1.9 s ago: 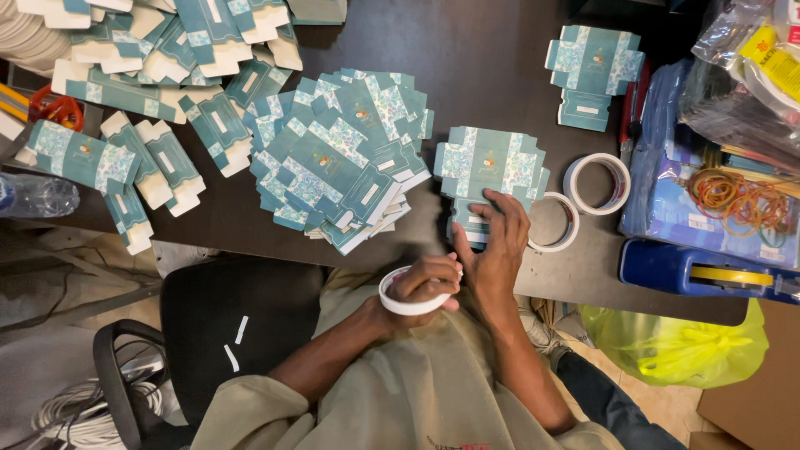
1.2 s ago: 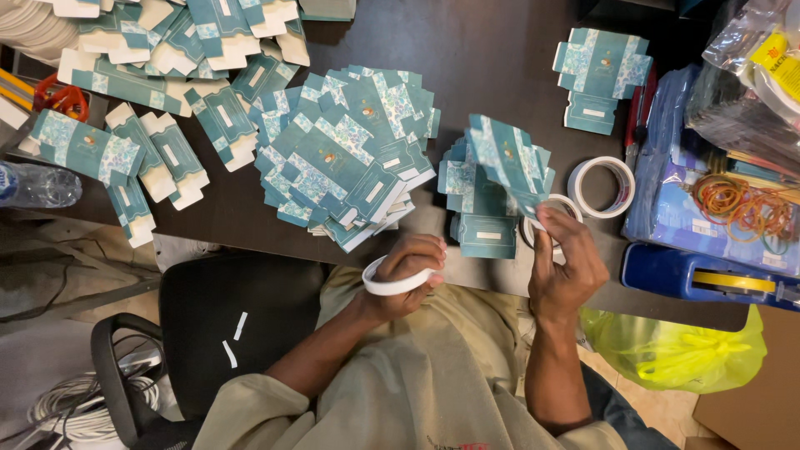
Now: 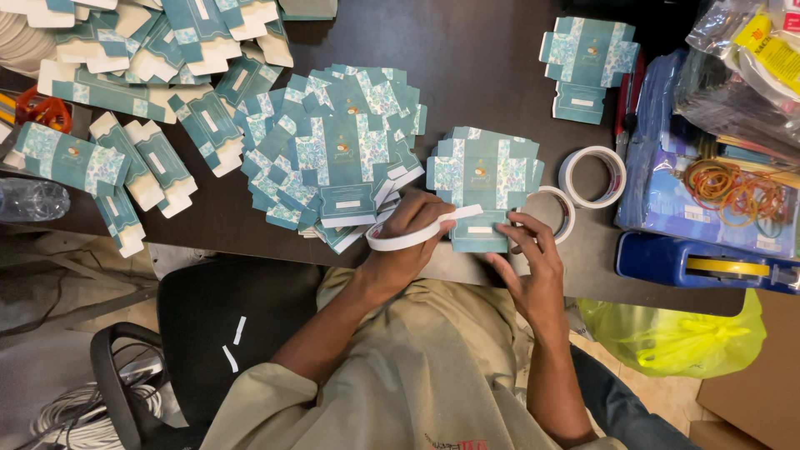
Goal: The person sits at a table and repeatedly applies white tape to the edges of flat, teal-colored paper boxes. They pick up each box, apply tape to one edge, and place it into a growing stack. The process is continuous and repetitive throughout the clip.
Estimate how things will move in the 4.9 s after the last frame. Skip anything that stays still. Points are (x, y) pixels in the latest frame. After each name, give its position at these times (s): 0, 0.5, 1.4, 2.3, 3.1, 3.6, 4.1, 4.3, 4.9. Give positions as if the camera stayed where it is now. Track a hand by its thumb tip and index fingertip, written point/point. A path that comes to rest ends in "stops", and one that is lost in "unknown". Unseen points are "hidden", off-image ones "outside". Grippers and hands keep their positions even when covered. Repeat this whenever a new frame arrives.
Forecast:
white tape roll: (402, 233) (439, 245) (440, 247) (421, 241) (402, 236) (403, 239) (402, 263) (404, 274) (403, 288)
left hand: (452, 216)/(454, 210) (484, 238)/(482, 232) (482, 238)/(477, 236) (475, 243)/(469, 228) (448, 229)/(461, 224) (448, 230)/(459, 225) (442, 262)/(439, 250) (451, 274)/(447, 264) (448, 292)/(448, 285)
right hand: (489, 251)/(501, 225) (510, 239)/(501, 215) (519, 229)/(501, 213) (506, 230)/(502, 215) (500, 232)/(498, 216) (452, 232)/(460, 214) (448, 228)/(463, 213) stops

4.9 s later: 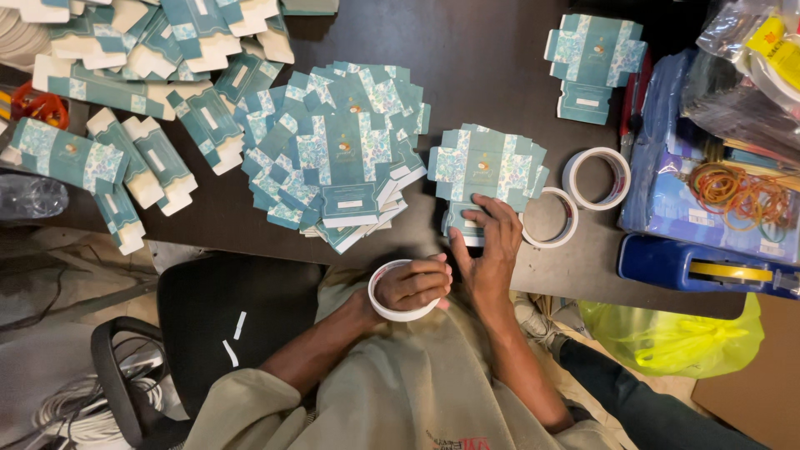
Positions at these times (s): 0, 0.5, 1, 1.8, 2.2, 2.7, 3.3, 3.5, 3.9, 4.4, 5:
white tape roll: (405, 290) (383, 257) (398, 284) (391, 256) (420, 245) (425, 241) (426, 241) (426, 241) (400, 229) stops
flat teal paper box: (481, 179) (476, 185) (470, 178) (370, 161) stops
flat teal paper box: hidden hidden (472, 222) (472, 222) (473, 168) stops
left hand: (451, 294)/(450, 288) (423, 256)/(427, 248) (438, 304)/(452, 290) (441, 239)/(439, 227) (472, 234)/(468, 228) (472, 232)/(468, 229) (470, 231)/(467, 229) (471, 234)/(467, 229) (448, 221)/(458, 213) (443, 219)/(456, 213) (441, 221)/(455, 214)
right hand: (450, 227)/(465, 215) (466, 248)/(464, 226) (497, 219)/(497, 225) (469, 256)/(477, 234) (487, 238)/(489, 213) (519, 231)/(496, 217) (514, 231)/(497, 218) (497, 226)/(498, 217) (495, 226)/(499, 219) (495, 227)/(498, 220) (454, 230)/(480, 207)

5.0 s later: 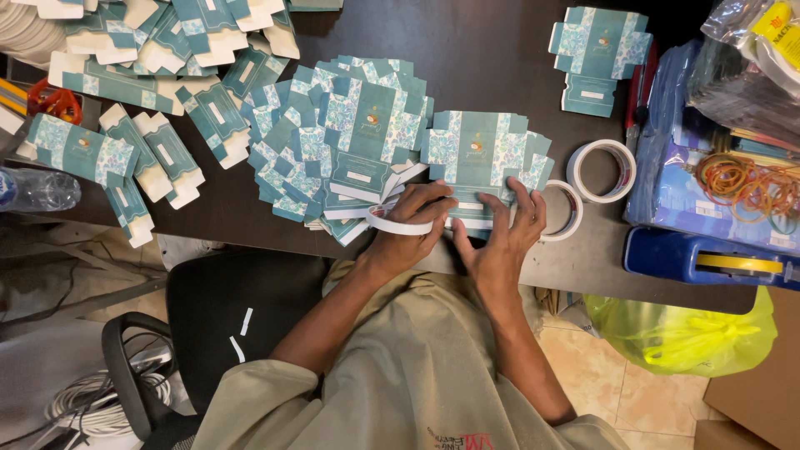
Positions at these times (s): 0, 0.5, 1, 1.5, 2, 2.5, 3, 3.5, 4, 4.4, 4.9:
white tape roll: (400, 220) (420, 229) (413, 233) (419, 262) (414, 271) (395, 260) (397, 278) (420, 242) (426, 229) (445, 226) (444, 226)
flat teal paper box: (476, 160) (484, 162) (484, 163) (486, 163) (483, 171) (533, 154) (341, 151) stops
left hand: (444, 211)/(458, 203) (464, 219)/(471, 208) (455, 236)/(464, 216) (463, 279)/(464, 269) (459, 289)/(463, 270) (435, 272)/(444, 255) (441, 280)/(442, 256) (467, 221)/(468, 221) (469, 220)/(468, 214) (473, 213)/(478, 214) (467, 212)/(474, 216)
right hand: (457, 220)/(482, 196) (505, 220)/(525, 197) (471, 219)/(479, 195) (464, 219)/(480, 196) (473, 250)/(479, 208) (562, 211)/(569, 202) (459, 230)/(429, 222) (497, 245)/(492, 231) (515, 228)/(519, 216) (523, 219)/(509, 212) (524, 214)/(508, 206)

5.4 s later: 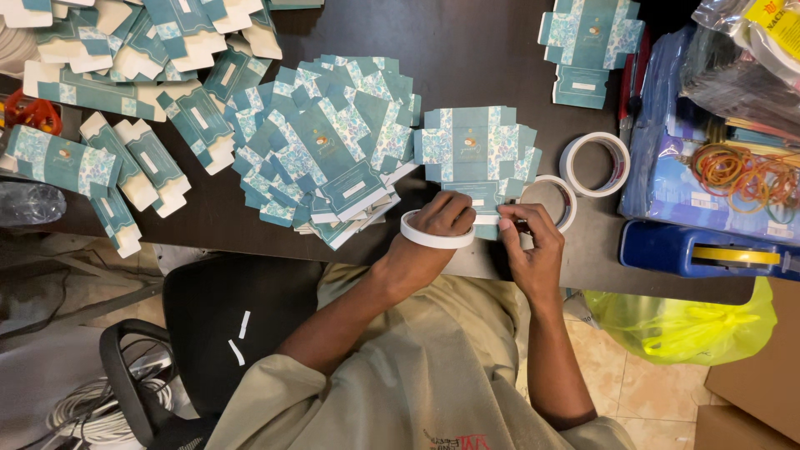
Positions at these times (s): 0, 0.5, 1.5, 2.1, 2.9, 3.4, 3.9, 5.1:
white tape roll: (438, 230) (436, 231) (399, 217) (402, 222) (416, 237) (417, 260) (412, 272) (369, 219)
flat teal paper box: (470, 157) (469, 158) (470, 159) (470, 160) (475, 167) (476, 164) (477, 166) (472, 182)
left hand: (461, 217)/(468, 219) (461, 218)/(466, 220) (444, 217)/(457, 204) (446, 217)/(457, 204) (459, 243)/(468, 226) (457, 272)/(461, 253) (451, 287)/(458, 269) (375, 215)/(395, 218)
right hand: (503, 215)/(501, 205) (496, 208)/(503, 205) (495, 210)/(504, 207) (455, 215)/(462, 201) (460, 226)/(475, 191) (458, 222)/(475, 193) (459, 220)/(476, 191) (481, 235)/(488, 237)

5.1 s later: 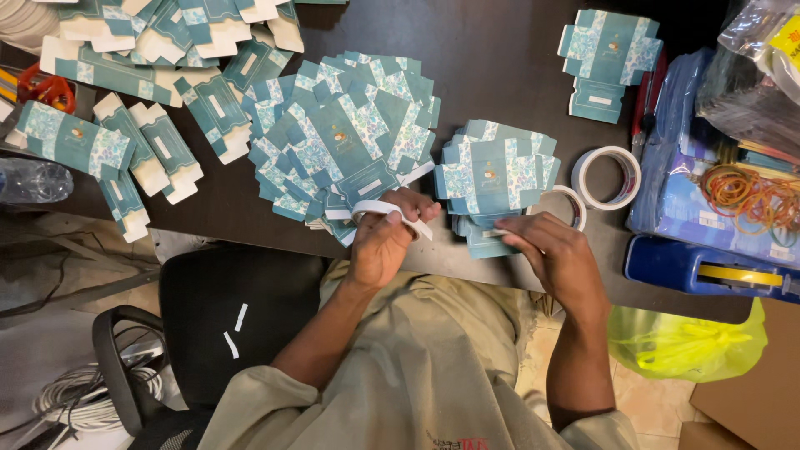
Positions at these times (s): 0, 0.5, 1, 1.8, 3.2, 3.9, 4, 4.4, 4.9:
white tape roll: (385, 215) (391, 228) (369, 213) (416, 228) (418, 255) (421, 256) (412, 265) (431, 279) (461, 262)
flat teal paper box: (491, 184) (458, 126) (327, 108) (319, 95) stops
flat teal paper box: hidden (488, 184) (488, 184) (510, 174) (494, 183) stops
left hand: (392, 211)/(411, 215) (429, 230)/(438, 236) (403, 207)/(413, 182) (466, 240)/(463, 212) (469, 257)/(460, 227) (474, 256)/(465, 235) (465, 267)/(457, 243) (479, 291)/(487, 270) (511, 242)/(512, 234)
right hand: (496, 238)/(502, 240) (508, 216)/(500, 204) (485, 241)/(490, 213) (493, 241)/(516, 223) (511, 249)/(515, 227) (514, 249)/(515, 229) (538, 249)/(542, 230) (492, 271)/(492, 254) (543, 241)/(545, 224)

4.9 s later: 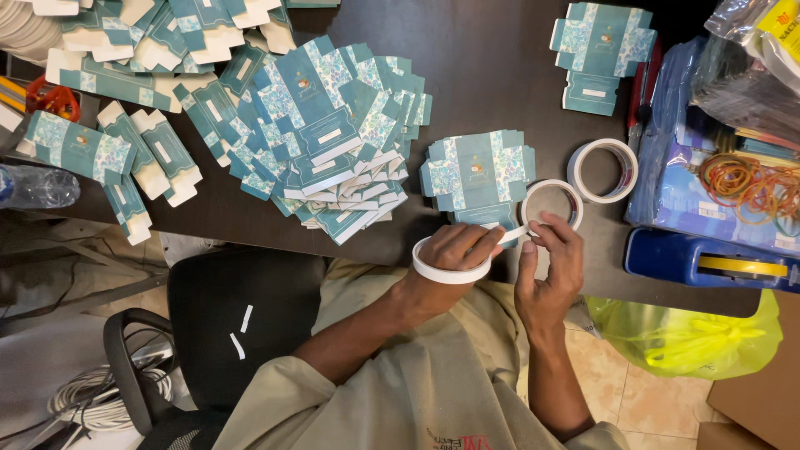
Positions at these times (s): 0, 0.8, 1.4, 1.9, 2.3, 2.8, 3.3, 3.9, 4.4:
white tape roll: (451, 260) (442, 261) (443, 261) (425, 256) (408, 255) (408, 257) (408, 257) (414, 286) (411, 284)
left hand: (501, 239)/(501, 231) (486, 247)/(483, 242) (485, 246)/(482, 242) (481, 254)/(477, 231) (452, 241)/(469, 230) (449, 241)/(468, 230) (453, 250)/(465, 237) (462, 290)/(459, 284) (453, 288)/(458, 283)
right hand: (532, 237)/(534, 220) (529, 239)/(518, 230) (526, 235)/(517, 231) (514, 234)/(519, 232) (513, 233)/(519, 230) (512, 232)/(520, 228) (461, 243)/(468, 220) stops

